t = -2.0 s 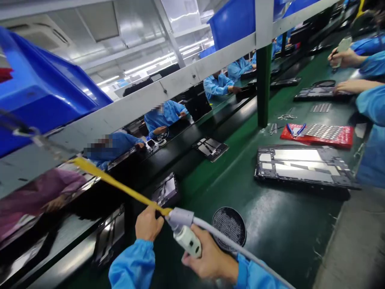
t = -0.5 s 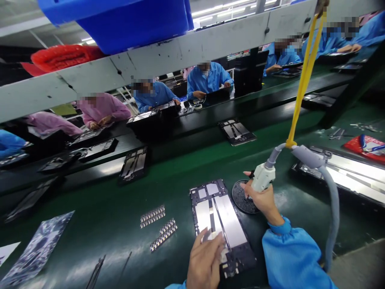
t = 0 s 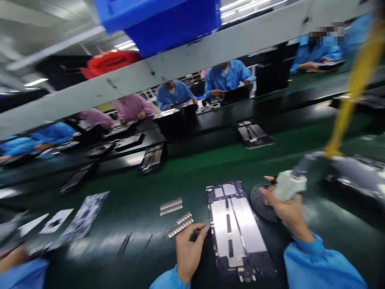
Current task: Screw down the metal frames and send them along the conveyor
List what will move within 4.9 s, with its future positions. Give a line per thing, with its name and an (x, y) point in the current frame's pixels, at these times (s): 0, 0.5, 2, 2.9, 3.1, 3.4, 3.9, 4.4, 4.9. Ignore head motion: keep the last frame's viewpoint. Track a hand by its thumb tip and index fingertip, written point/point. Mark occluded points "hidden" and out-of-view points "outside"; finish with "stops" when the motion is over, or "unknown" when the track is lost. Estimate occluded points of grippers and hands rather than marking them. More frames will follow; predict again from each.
white electric screwdriver: (289, 186) hidden (223, 183) (286, 176) (286, 177) (251, 180) (227, 190) (226, 192) (221, 191)
left hand: (208, 226)/(206, 227) (212, 213)/(213, 213) (188, 213)/(191, 213) (191, 202)/(192, 202) (200, 212)/(203, 212) (208, 221)/(212, 223) (215, 223)/(216, 220) (211, 224)/(215, 220) (201, 218)/(205, 216)

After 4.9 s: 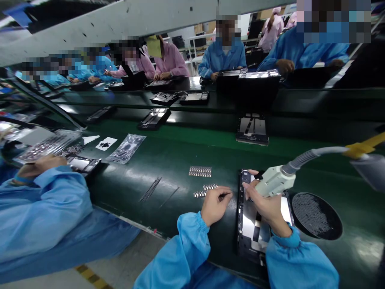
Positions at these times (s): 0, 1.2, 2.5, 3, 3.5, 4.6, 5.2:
white electric screwdriver: (274, 181) (268, 174) outside (360, 204) (383, 218) (266, 177) (274, 172)
strip of small metal clips: (205, 191) (205, 191) (211, 190) (217, 189) (208, 192) stops
left hand: (231, 195)/(234, 194) (241, 192)/(240, 191) (209, 189)/(205, 186) (214, 195)/(215, 198) (234, 209)/(239, 211) (231, 203)/(235, 203) (269, 271)/(268, 264)
right hand: (244, 182)/(249, 171) (238, 177)/(244, 166) (322, 194)/(335, 195) (309, 192)/(319, 189) (306, 191)/(317, 183) (237, 179)/(242, 174) (243, 175)/(248, 165)

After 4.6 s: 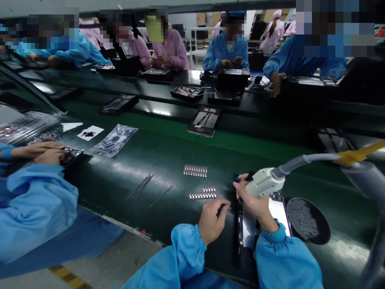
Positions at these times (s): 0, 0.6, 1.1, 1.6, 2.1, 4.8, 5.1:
white electric screwdriver: (265, 182) (275, 178) (268, 176) (268, 182) (255, 183) (360, 209) outside
black and silver metal frame: hidden hidden hidden hidden hidden (228, 183) (233, 210)
left hand: (227, 206)/(231, 206) (261, 275)/(259, 268) (263, 279)/(258, 269) (276, 194)/(267, 164) (267, 192)/(262, 167) (225, 200)/(238, 193) (233, 239)/(243, 236)
right hand: (235, 182)/(241, 177) (242, 178)/(248, 168) (238, 178)/(243, 169) unknown

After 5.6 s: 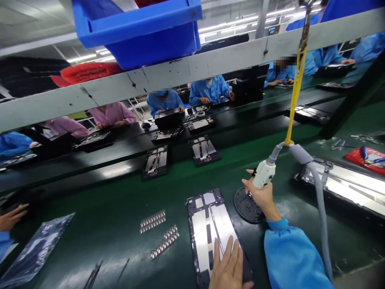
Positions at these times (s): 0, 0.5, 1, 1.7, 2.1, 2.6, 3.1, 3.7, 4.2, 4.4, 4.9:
white electric screwdriver: (263, 174) (262, 175) (253, 192) (195, 198) (194, 199) (190, 205) (271, 175) (254, 173) (260, 175) (244, 183) (204, 188)
strip of small metal clips: (165, 242) (165, 242) (165, 242) (165, 242) (167, 240) (169, 239) (173, 238) (174, 239) (168, 243) stops
right hand: (244, 179)/(247, 173) (242, 179)/(244, 178) (225, 194)/(233, 182) (174, 214)/(179, 198) (175, 216)/(178, 202) (172, 219)/(177, 205) (240, 184)/(249, 180) (234, 180)/(238, 174) (233, 181)/(239, 173) (213, 194)/(218, 182) (188, 203)/(192, 193)

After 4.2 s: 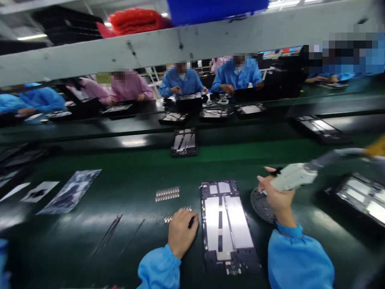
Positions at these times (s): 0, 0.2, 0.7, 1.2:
white electric screwdriver: (293, 177) (278, 181) (225, 176) (218, 178)
left hand: (196, 216)/(199, 218) (203, 216)/(207, 217) (189, 212)/(193, 211) (187, 212)/(192, 208)
right hand: (259, 176)/(266, 170) (237, 184)/(244, 174) (207, 186)/(211, 178) (197, 188)/(202, 177)

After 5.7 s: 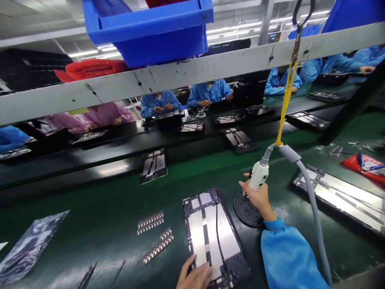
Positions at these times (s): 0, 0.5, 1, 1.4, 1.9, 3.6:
white electric screwdriver: (259, 176) (270, 180) (228, 188) (195, 195) (188, 198) (183, 207)
left hand: (206, 275)/(214, 272) (175, 250)/(178, 250) (191, 234)/(191, 236) (192, 224)/(190, 221) (192, 224)/(187, 218) (189, 225)/(192, 230)

